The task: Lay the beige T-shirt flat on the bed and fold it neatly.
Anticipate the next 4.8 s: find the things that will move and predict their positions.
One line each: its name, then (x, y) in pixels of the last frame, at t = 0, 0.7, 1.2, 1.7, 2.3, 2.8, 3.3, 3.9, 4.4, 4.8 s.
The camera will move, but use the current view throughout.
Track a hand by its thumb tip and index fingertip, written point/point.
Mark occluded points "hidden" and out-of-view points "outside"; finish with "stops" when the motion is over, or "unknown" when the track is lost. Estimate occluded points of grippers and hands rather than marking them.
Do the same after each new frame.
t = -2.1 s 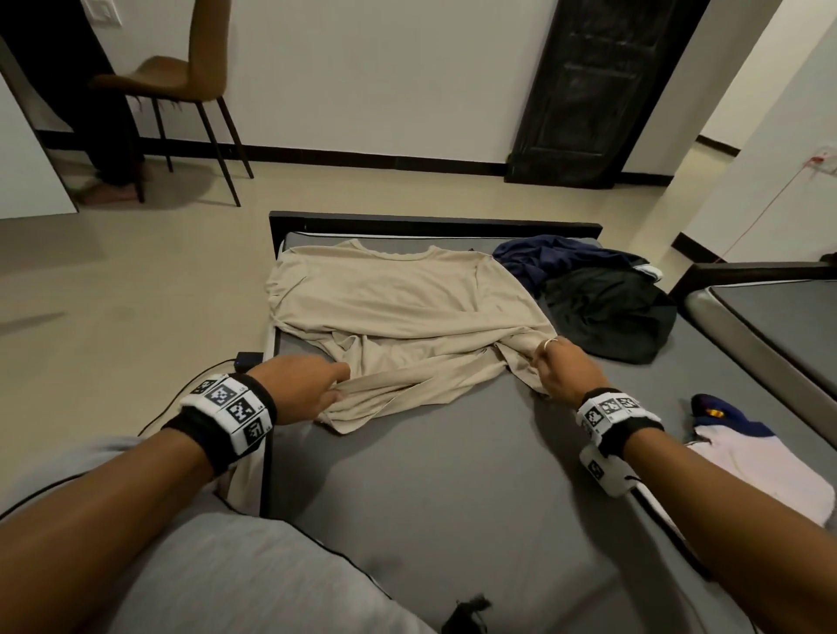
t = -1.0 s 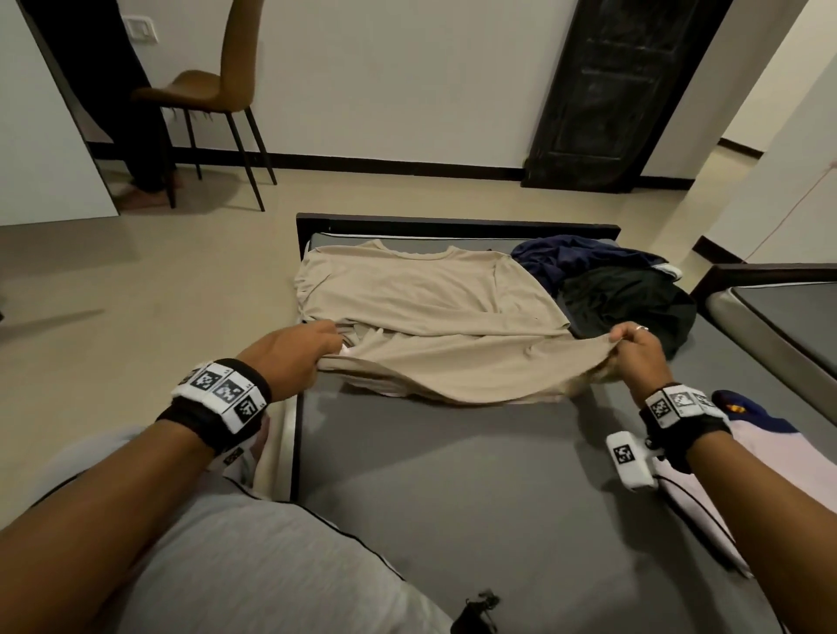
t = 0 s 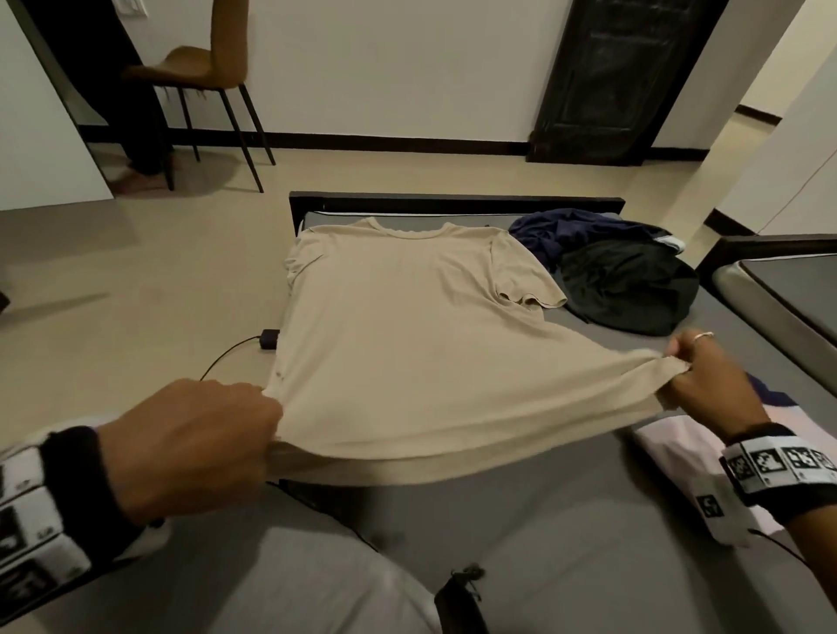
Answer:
beige T-shirt: (418, 342) (420, 347) (421, 343) (422, 343) (426, 353) (424, 362) (431, 363) (430, 361) (433, 355) (435, 356)
left hand: (263, 446)/(252, 438) (254, 446)/(217, 452) (234, 408)/(188, 427) (206, 477)/(227, 462) (265, 503)/(269, 503) (290, 489)/(272, 499) (340, 503)/(284, 505) (414, 393)/(401, 355) (400, 381)/(399, 322) (401, 381)/(400, 323)
right hand: (662, 371)/(662, 362) (714, 406)/(697, 389) (688, 443)/(688, 448) (746, 424)/(713, 410) (762, 403)/(726, 409) (752, 459)/(734, 453) (713, 450)/(719, 458) (529, 286)/(552, 293) (555, 249)/(562, 259) (541, 237)/(571, 229)

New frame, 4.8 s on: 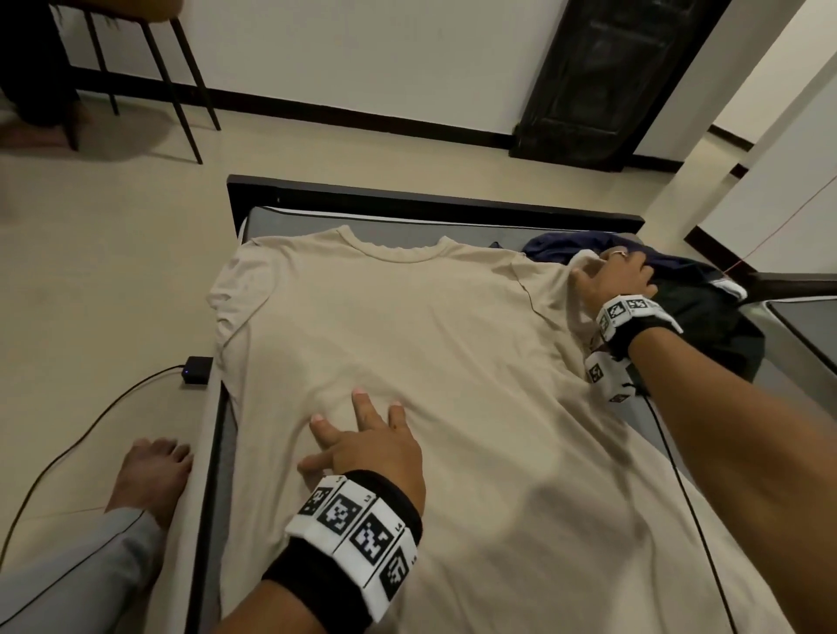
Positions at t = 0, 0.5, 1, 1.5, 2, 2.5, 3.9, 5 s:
beige T-shirt: (425, 416) (423, 413) (423, 412) (419, 409) (416, 410) (416, 410) (398, 409) (406, 402)
left hand: (394, 505)/(391, 400) (393, 506)/(391, 399) (390, 504)/(389, 398) (389, 500)/(392, 393) (396, 481)/(390, 402) (202, 313)/(195, 336) (172, 264)/(165, 253) (286, 259)/(264, 260)
right hand: (575, 270)/(613, 262) (632, 259)/(629, 256) (548, 276)/(559, 256) (540, 273)/(561, 258) (411, 336)/(423, 286) (370, 377)/(379, 302) (375, 382)/(370, 287) (374, 381)/(367, 290)

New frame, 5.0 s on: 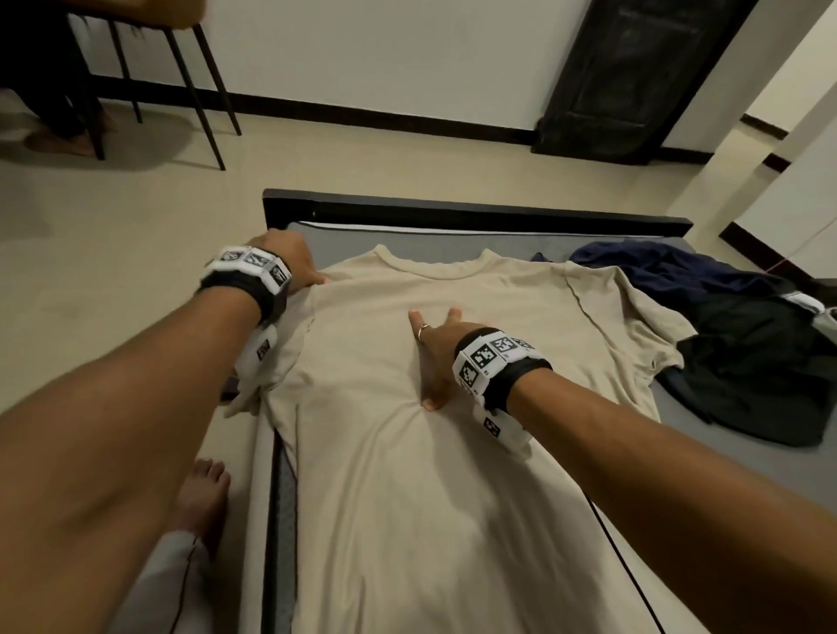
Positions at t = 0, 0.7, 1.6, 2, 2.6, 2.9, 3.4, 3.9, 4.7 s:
beige T-shirt: (451, 425) (442, 426) (443, 414) (436, 405) (455, 420) (461, 446) (499, 481) (526, 509) (534, 539)
left hand: (328, 280)/(305, 280) (313, 247)/(294, 244) (347, 251)/(332, 254) (341, 225)/(332, 230) (367, 311)/(355, 297) (366, 387)/(364, 377) (367, 585)/(355, 563) outside outside
right hand: (426, 411)/(413, 311) (425, 406)/(415, 309) (533, 272)/(535, 265) (543, 244)/(545, 248) (503, 341)/(512, 305) (527, 425)/(514, 373) outside outside outside

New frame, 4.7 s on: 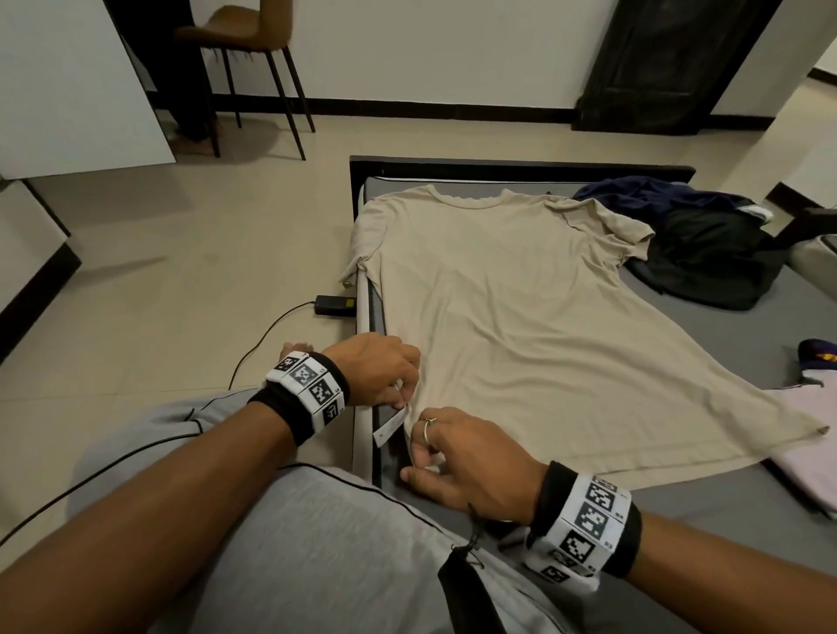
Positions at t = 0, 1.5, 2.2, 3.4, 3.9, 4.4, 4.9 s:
beige T-shirt: (517, 327) (510, 338) stops
left hand: (404, 405)/(401, 397) (445, 439)/(424, 407) (511, 463)/(501, 453) (536, 529)/(517, 505) (516, 476)/(517, 447) (515, 523)/(519, 485) (526, 524)/(510, 495)
right hand: (403, 472)/(429, 471) (573, 426)/(555, 411) (625, 468)/(620, 465) (634, 499)/(651, 494) (767, 406)/(784, 395) (809, 433)/(803, 435) (815, 430)/(817, 438)

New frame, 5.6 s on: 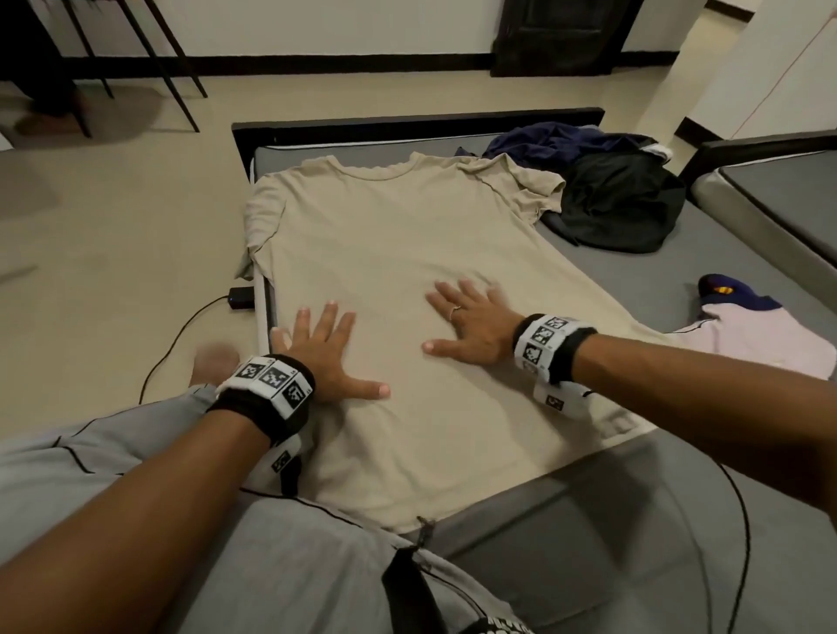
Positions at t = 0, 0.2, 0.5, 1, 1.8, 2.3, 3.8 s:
left hand: (391, 390)/(348, 312) (367, 406)/(313, 315) (441, 438)/(441, 335) (458, 478)/(464, 371) (391, 286)/(373, 236) (302, 249)/(250, 209) (258, 244)/(248, 278)
right hand: (423, 348)/(430, 294) (506, 313)/(523, 276) (516, 331)/(531, 277) (582, 396)/(589, 341) (410, 290)/(413, 243) (439, 210)/(467, 189) (336, 384)/(351, 310)

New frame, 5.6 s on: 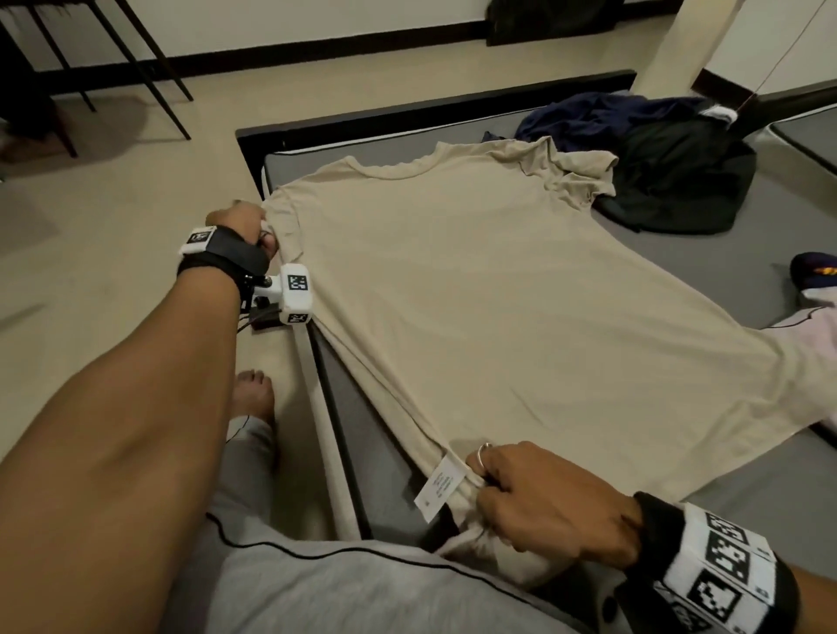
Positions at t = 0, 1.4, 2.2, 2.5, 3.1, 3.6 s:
beige T-shirt: (497, 320) (531, 315) (530, 307) (529, 303) (533, 308) (529, 313)
left hand: (265, 213)/(261, 217) (443, 334)/(407, 304) (439, 350)/(426, 331) (438, 349)/(427, 331) (450, 352)/(431, 330) (477, 353)/(465, 369)
right hand: (486, 486)/(494, 500) (556, 571)/(541, 585) (529, 600)/(511, 574) outside/(573, 619) (568, 627)/(569, 623) (451, 212)/(455, 218)

